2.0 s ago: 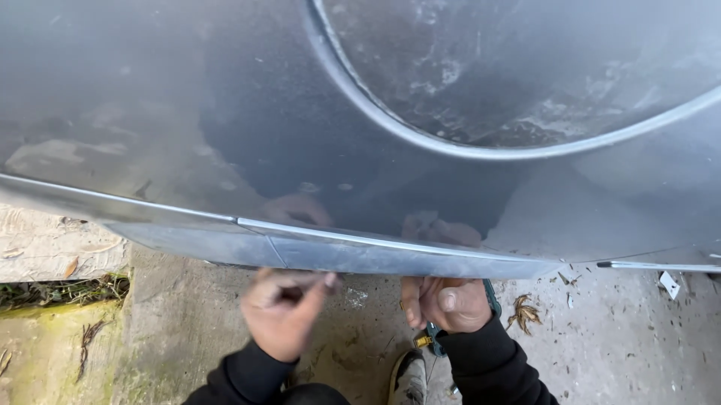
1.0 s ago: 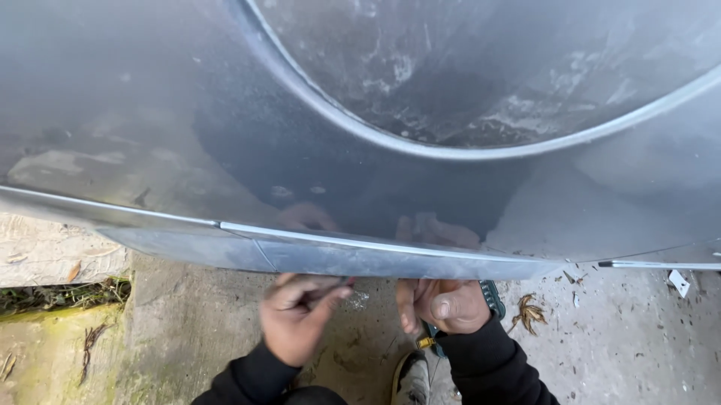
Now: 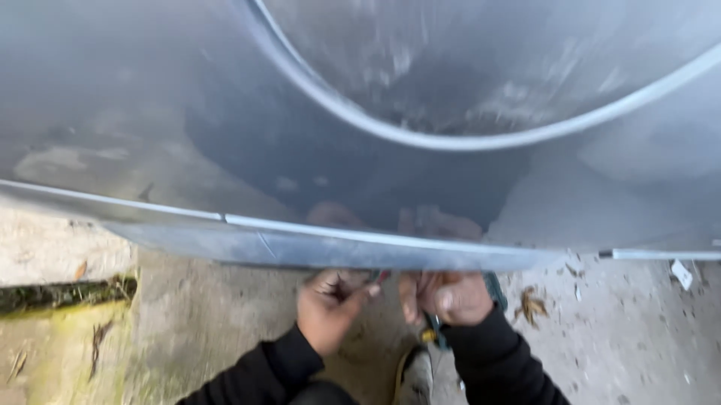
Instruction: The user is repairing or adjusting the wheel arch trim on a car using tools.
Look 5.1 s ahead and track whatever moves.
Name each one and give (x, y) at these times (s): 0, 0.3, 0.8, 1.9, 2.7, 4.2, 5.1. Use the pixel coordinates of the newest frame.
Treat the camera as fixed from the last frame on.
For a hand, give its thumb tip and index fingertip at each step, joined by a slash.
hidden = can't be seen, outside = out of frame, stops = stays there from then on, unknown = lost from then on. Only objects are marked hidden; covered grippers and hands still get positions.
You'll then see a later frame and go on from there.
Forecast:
small ratchet wrench with green handle: (377, 277) (379, 282) hidden (348, 278) hidden hidden (387, 280)
left hand: (371, 290)/(363, 289) (373, 298)/(369, 276) (297, 259)/(290, 242) (349, 294)/(330, 302) (316, 263)/(316, 258) (316, 269)/(312, 257) (390, 294)/(366, 299)
right hand: (437, 302)/(404, 257) (443, 304)/(405, 257) (447, 303)/(411, 253) (445, 307)/(406, 255) (458, 305)/(416, 243) (450, 307)/(416, 255) (449, 312)/(415, 255)

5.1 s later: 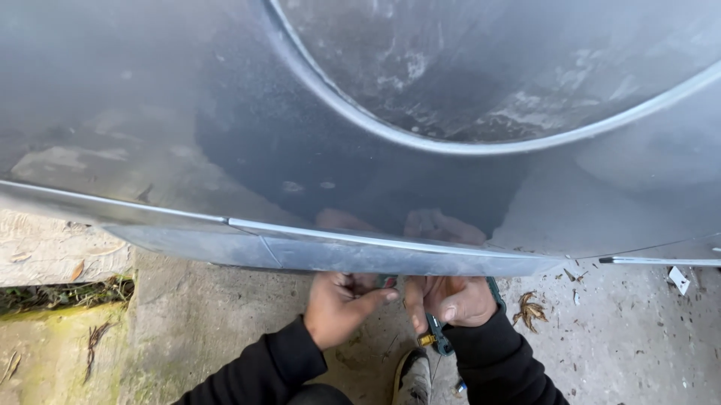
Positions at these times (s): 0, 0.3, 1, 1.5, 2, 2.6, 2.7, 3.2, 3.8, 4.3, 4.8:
small ratchet wrench with green handle: (386, 281) hidden hidden hidden (392, 281) (395, 283) (392, 287) (351, 279) (387, 289) (470, 335) outside
left hand: (389, 295)/(365, 300) (318, 277)/(311, 282) (320, 272)/(319, 269) (338, 278)/(320, 285) (393, 292)/(379, 292) (394, 299)/(385, 293) (396, 299)/(390, 290) (354, 290)/(347, 283) (391, 314)/(394, 322) (464, 345)/(444, 306) (487, 387)/outside
right hand: (448, 313)/(415, 257) (455, 314)/(421, 251) (446, 315)/(415, 254) (456, 315)/(423, 256) (448, 315)/(413, 255) (447, 320)/(417, 254) (449, 322)/(416, 257) (444, 313)/(414, 255) (394, 284)/(374, 281) (453, 357)/(447, 358) outside

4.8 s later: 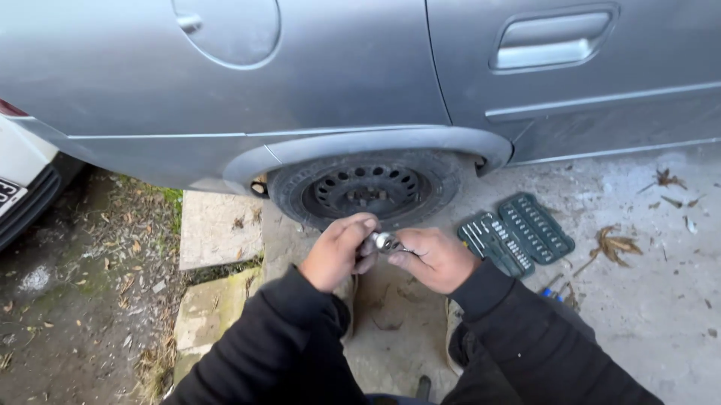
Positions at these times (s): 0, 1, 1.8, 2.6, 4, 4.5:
small ratchet wrench with green handle: (392, 244) (407, 219) (400, 229) hidden hidden (376, 183)
left hand: (372, 222)/(374, 241) (339, 161)/(348, 154) (341, 161)/(344, 151) (347, 164)/(348, 155) stops
right hand: (391, 252)/(390, 245) (400, 219)/(400, 229) (401, 230)/(398, 231) (382, 179)/(382, 184) (390, 180)/(389, 174) (384, 179)/(378, 177)

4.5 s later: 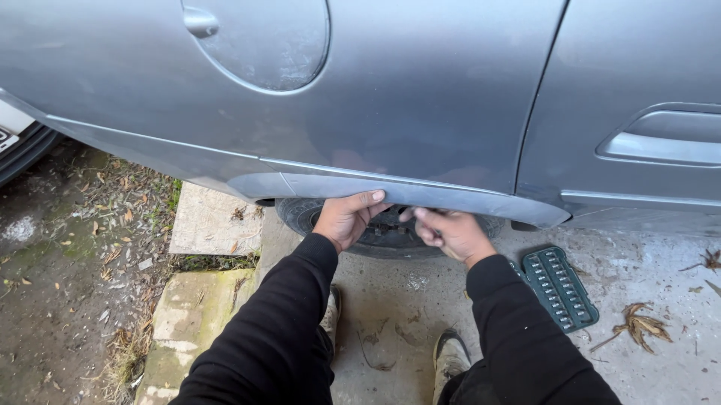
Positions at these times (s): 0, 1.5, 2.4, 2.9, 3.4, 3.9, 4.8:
small ratchet wrench with green handle: (408, 215) (422, 214) (428, 215) (426, 215) (436, 212) (436, 237) (406, 237)
right hand: (418, 212)/(411, 208) (416, 214)/(409, 206) (418, 215)/(412, 208) (417, 215)/(411, 208) (424, 212)/(423, 208) (436, 237)/(430, 233) (403, 240)/(401, 243)

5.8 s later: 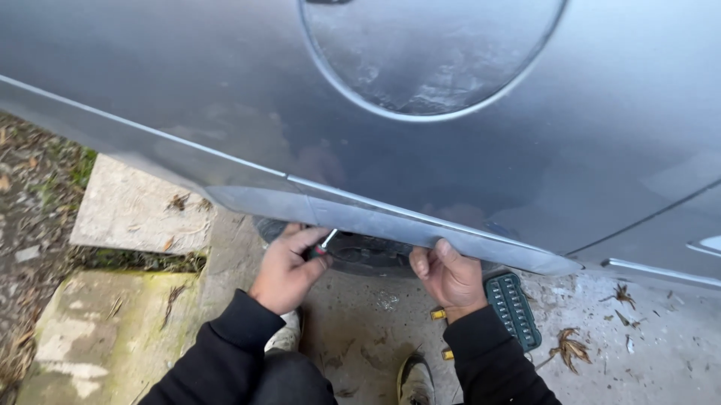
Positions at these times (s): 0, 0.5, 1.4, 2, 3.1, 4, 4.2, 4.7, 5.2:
small ratchet wrench with green handle: (322, 245) (331, 239) (343, 238) (336, 236) (339, 234) (329, 231) (330, 228) hidden hidden
left hand: (327, 261)/(333, 229) (346, 246)/(347, 233) (365, 240)/(365, 231) (351, 232)/(356, 233) (360, 237)/(368, 226) (356, 231)/(360, 225) (357, 230)/(363, 225) (340, 231)/(339, 226) (335, 216)/(333, 199)
right hand: (444, 243)/(436, 226) (451, 236)/(425, 227) (453, 239)/(426, 225) (449, 238)/(426, 223) (458, 236)/(435, 225) (445, 239)/(424, 220) stops

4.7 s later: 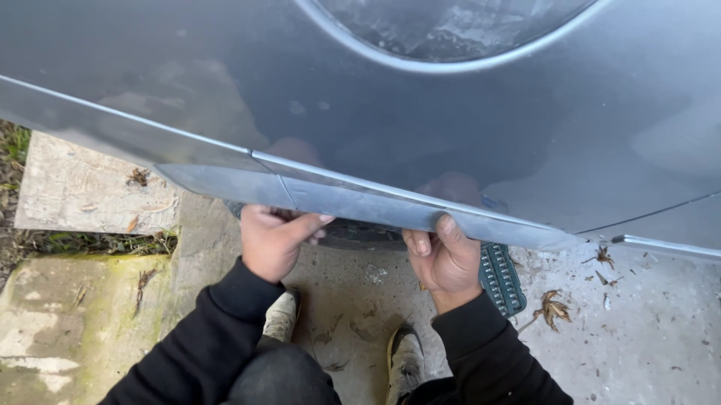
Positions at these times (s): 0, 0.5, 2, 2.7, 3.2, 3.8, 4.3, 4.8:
left hand: (327, 217)/(326, 211) (321, 199)/(317, 181) (279, 164)/(298, 163) (280, 165)/(297, 159) (280, 160)/(296, 154) (276, 162)/(300, 153) (273, 161)/(294, 151) (275, 157)/(294, 150)

